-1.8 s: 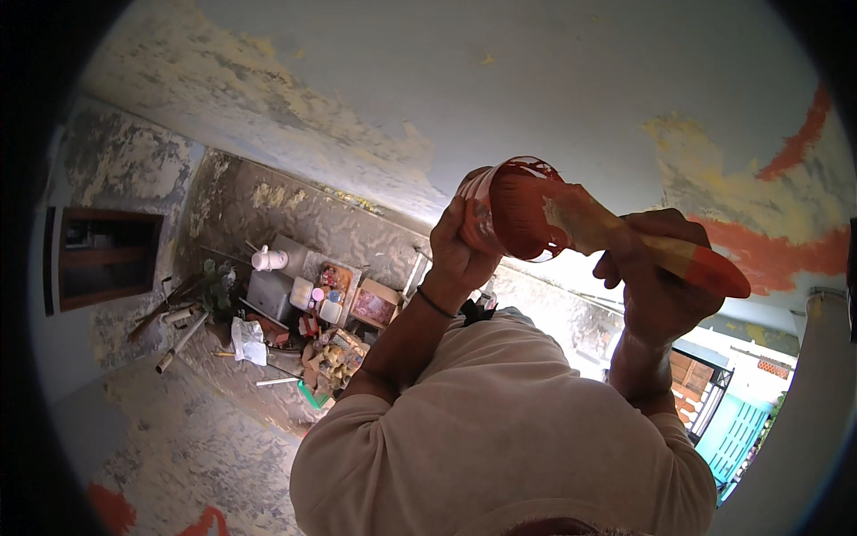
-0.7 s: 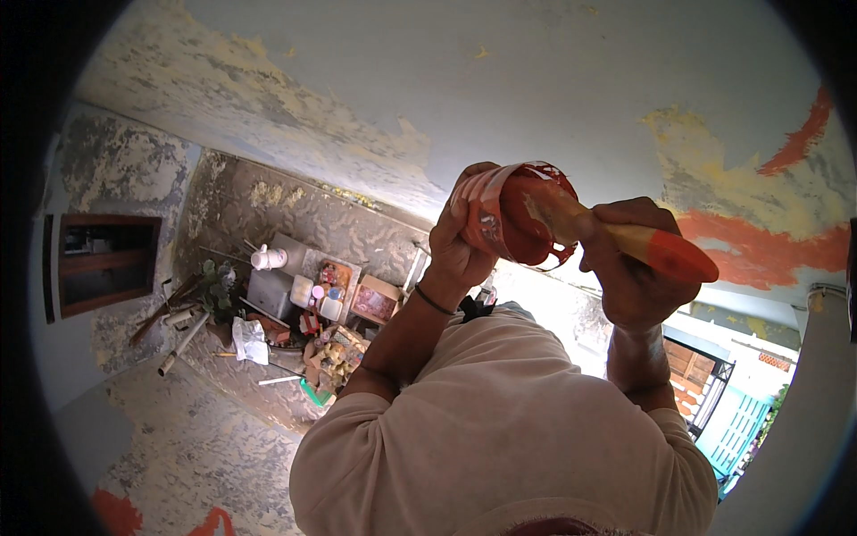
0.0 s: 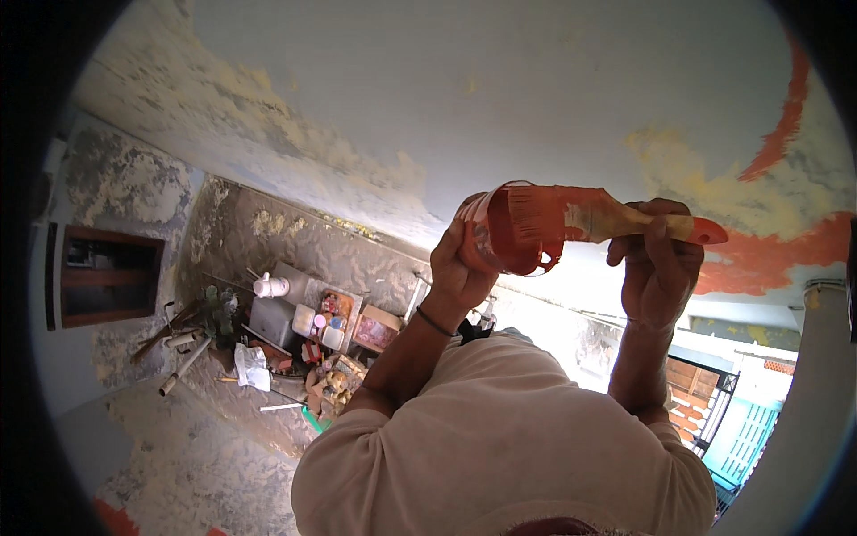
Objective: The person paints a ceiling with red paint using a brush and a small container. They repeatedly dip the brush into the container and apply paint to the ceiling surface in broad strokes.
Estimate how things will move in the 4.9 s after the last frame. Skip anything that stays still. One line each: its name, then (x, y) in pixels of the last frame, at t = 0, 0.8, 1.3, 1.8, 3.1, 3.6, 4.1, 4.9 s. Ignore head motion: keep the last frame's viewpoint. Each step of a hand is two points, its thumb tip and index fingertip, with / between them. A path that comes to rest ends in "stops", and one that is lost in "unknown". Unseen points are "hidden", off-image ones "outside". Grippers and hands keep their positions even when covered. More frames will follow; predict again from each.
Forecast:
small plastic cup of red paint: (506, 229) (500, 211) (517, 195) (512, 220) (495, 214) (501, 215) (501, 214) (484, 217)
wooden paintbrush with orange tip: (609, 218) (588, 234) (681, 187) hidden hidden hidden hidden hidden
left hand: (440, 218)/(486, 198) (461, 202)/(502, 189) (463, 185)/(506, 174) (459, 209)/(501, 199) (439, 210)/(486, 191) (444, 210)/(492, 192) (445, 205)/(490, 189) (424, 213)/(469, 192)
right hand: (653, 222)/(643, 207) (619, 247)/(618, 228) (707, 212)/(723, 200) unknown

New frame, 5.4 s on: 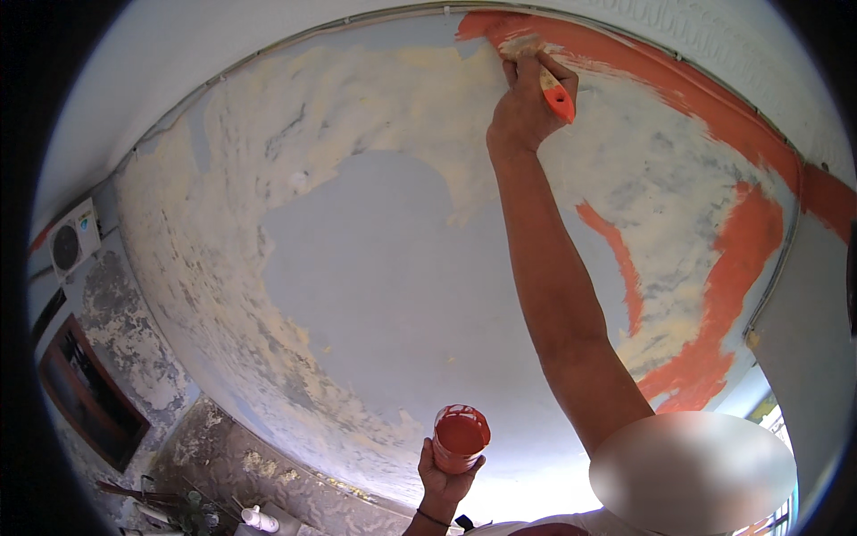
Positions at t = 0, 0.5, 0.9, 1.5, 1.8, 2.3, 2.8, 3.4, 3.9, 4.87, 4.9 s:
small plastic cup of red paint: (459, 438) (463, 438) (467, 438) (471, 440) (472, 438) (474, 438) (473, 436) (476, 435) (469, 436) (480, 437) (480, 437)
wooden paintbrush with orange tip: (529, 56) (506, 50) (513, 40) (559, 47) (604, 66) (611, 72) (593, 63) (566, 46) (701, 113) (776, 155) (780, 157)
right hand: (526, 54)/(537, 59) (507, 58)/(510, 52) (519, 46)/(521, 40) (564, 47)/(568, 46) (603, 60)/(609, 59) (613, 63)/(618, 60) (596, 50)/(601, 48) (552, 51)/(548, 44) (711, 106)/(711, 107) (774, 146)/(773, 150) (778, 148)/(778, 155)

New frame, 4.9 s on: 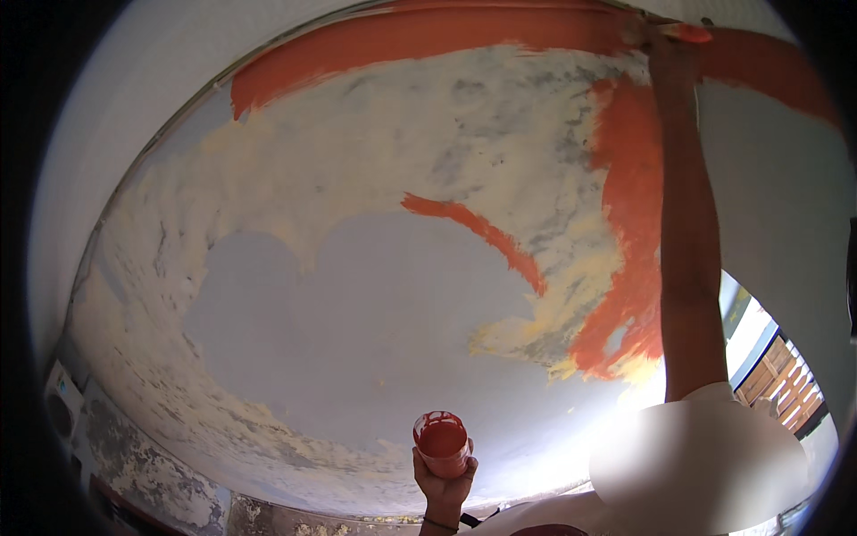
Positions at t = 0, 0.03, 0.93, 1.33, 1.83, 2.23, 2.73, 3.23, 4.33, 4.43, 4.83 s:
small plastic cup of red paint: (441, 442) (441, 442) (455, 436) (458, 436) (455, 444) (458, 446) (457, 442) (454, 437) (489, 434) (487, 434) (475, 430)
wooden paintbrush with orange tip: (648, 31) (655, 32) (635, 39) (472, 244) (515, 381) (518, 393) (517, 381) (513, 366) (534, 373) (533, 372) (513, 378)
left hand: (412, 447)/(441, 427) (411, 446)/(440, 426) (424, 441)/(455, 420) (426, 445)/(451, 427) (432, 458)/(445, 437) (434, 459)/(445, 439) (429, 458)/(443, 435) (425, 450)/(439, 428) (456, 443)/(474, 422) (456, 445)/(473, 422) (450, 437)/(467, 418)
right hand: (640, 22)/(642, 28) (647, 23)/(652, 30) (627, 42)/(630, 37) (486, 244)/(489, 227) (523, 371)/(519, 371) (521, 380)/(518, 384) (521, 372)/(520, 370) (524, 350)/(521, 350) (552, 359)/(544, 349) (551, 357)/(543, 351) (540, 347)/(529, 354)

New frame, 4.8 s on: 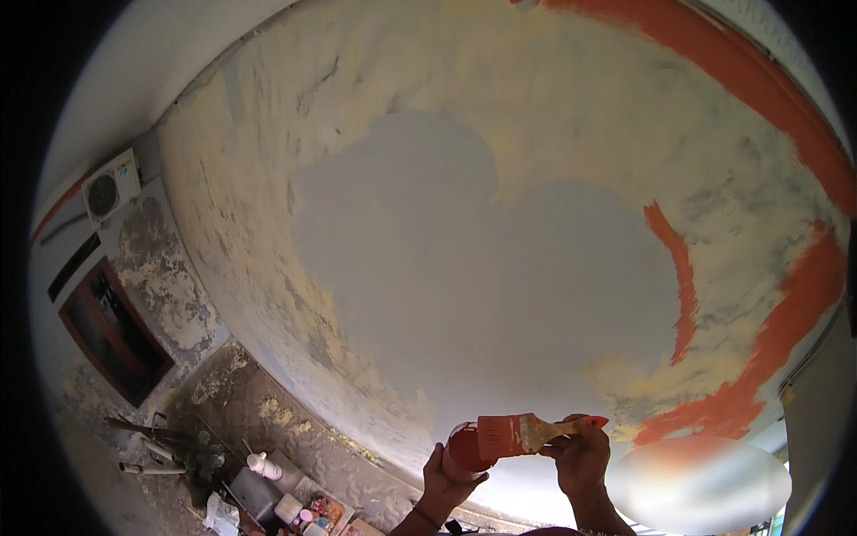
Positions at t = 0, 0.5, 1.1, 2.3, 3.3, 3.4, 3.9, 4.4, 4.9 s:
small plastic cup of red paint: (465, 450) (447, 427) (458, 439) (448, 432) (439, 435) (438, 435) (436, 438) (430, 440) (431, 443)
wooden paintbrush with orange tip: (538, 433) (560, 407) (611, 12) outside outside outside outside (677, 15) (554, 17)
left hand: (437, 440)/(467, 433) (410, 424)/(442, 414) (419, 435)/(452, 423) (411, 431)/(441, 417) unknown
right hand: (587, 421)/(571, 420) (599, 413)/(591, 411) (665, 41)/(656, 30) outside outside outside outside (705, 29)/(705, 28) (607, 31)/(606, 29)

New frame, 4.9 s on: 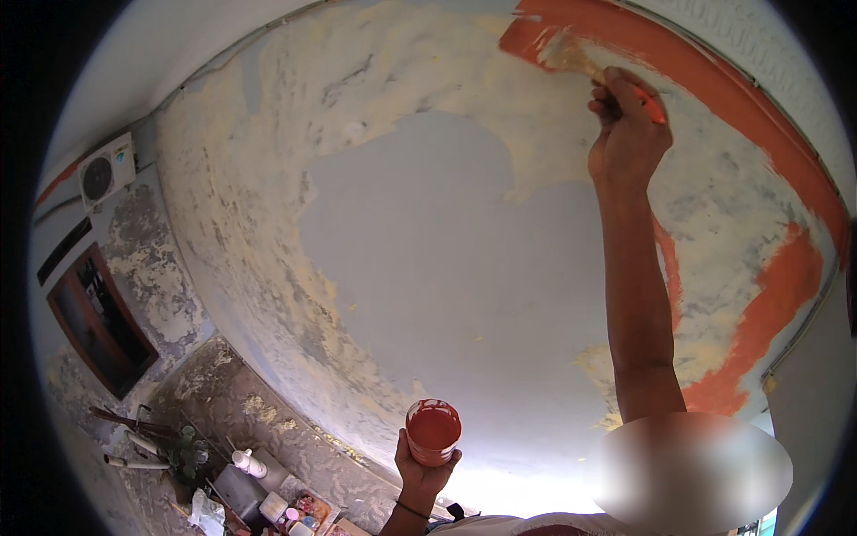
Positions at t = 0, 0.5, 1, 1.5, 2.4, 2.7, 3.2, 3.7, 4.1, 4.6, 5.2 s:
small plastic cup of red paint: (433, 430) (410, 436) (393, 440) (397, 434) (395, 429) (400, 432) (396, 432) (412, 430) (423, 424) (432, 422) (443, 420)
wooden paintbrush with orange tip: (578, 62) (484, 173) (491, 47) (495, 29) (489, 19) (490, 19) (440, 15) (534, 45) outside outside (578, 19)
left hand: (399, 429)/(426, 415) (375, 436)/(405, 419) (362, 442)/(391, 422) (365, 437)/(394, 416) (366, 432)/(396, 411) (366, 434)/(396, 414) (363, 436)/(392, 415) (377, 431)/(403, 413) (387, 427)/(414, 410) (396, 423)/(423, 408) (407, 421)/(435, 407)
right hand: (620, 79)/(618, 75) (509, 206)/(489, 186) (477, 65)/(477, 84) (474, 41)/(478, 53) (467, 32)/(471, 41) (462, 30)/(467, 38) (421, 32)/(428, 35) (545, 54)/(529, 58) (501, 9)/(482, 2) outside (591, 29)/(589, 27)

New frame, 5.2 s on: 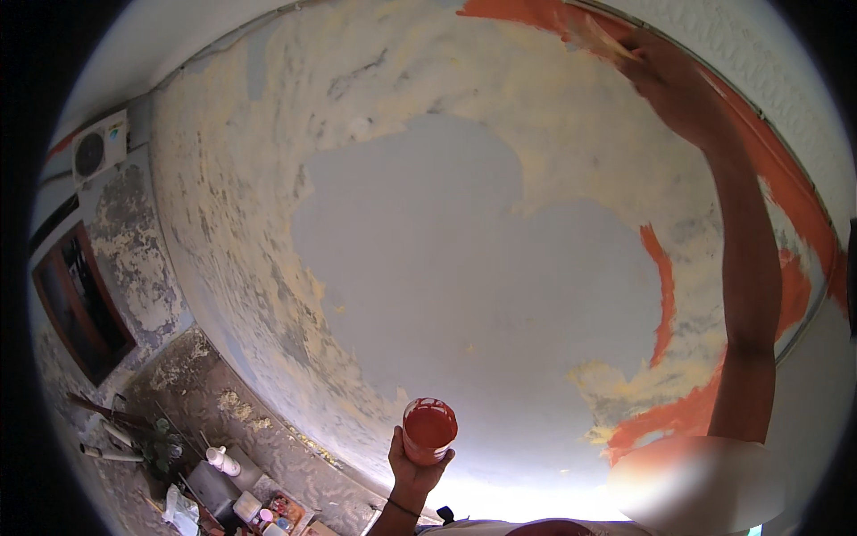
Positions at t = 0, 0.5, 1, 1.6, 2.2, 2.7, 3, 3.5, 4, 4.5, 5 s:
small plastic cup of red paint: (428, 429) (429, 431) (434, 428) (437, 434) (436, 435) (440, 436) (433, 430) (431, 437) (415, 439) (433, 455) (464, 476)
wooden paintbrush with orange tip: (605, 44) (508, 9) (547, 11) (638, 56) (661, 71) (716, 116) (651, 64) (744, 162) (599, 273) (516, 446) (520, 467)
left hand: (392, 429)/(420, 415) (392, 431)/(420, 416) (397, 425)/(425, 413) (401, 428)/(429, 417) (401, 430)/(429, 420) (404, 429)/(434, 421) (399, 421)/(433, 413) (399, 424)/(438, 421) (386, 423)/(426, 425) (422, 438)/(454, 449) (459, 459)/(484, 472)
right hand: (618, 56)/(614, 54) (530, 11)/(529, 8) (563, 15)/(577, 19) (652, 63)/(664, 74) (671, 71)/(675, 75) (729, 120)/(730, 119) (681, 82)/(682, 75) (762, 183)/(760, 185) (589, 312)/(604, 308) (490, 458)/(480, 455) (506, 479)/(502, 488)

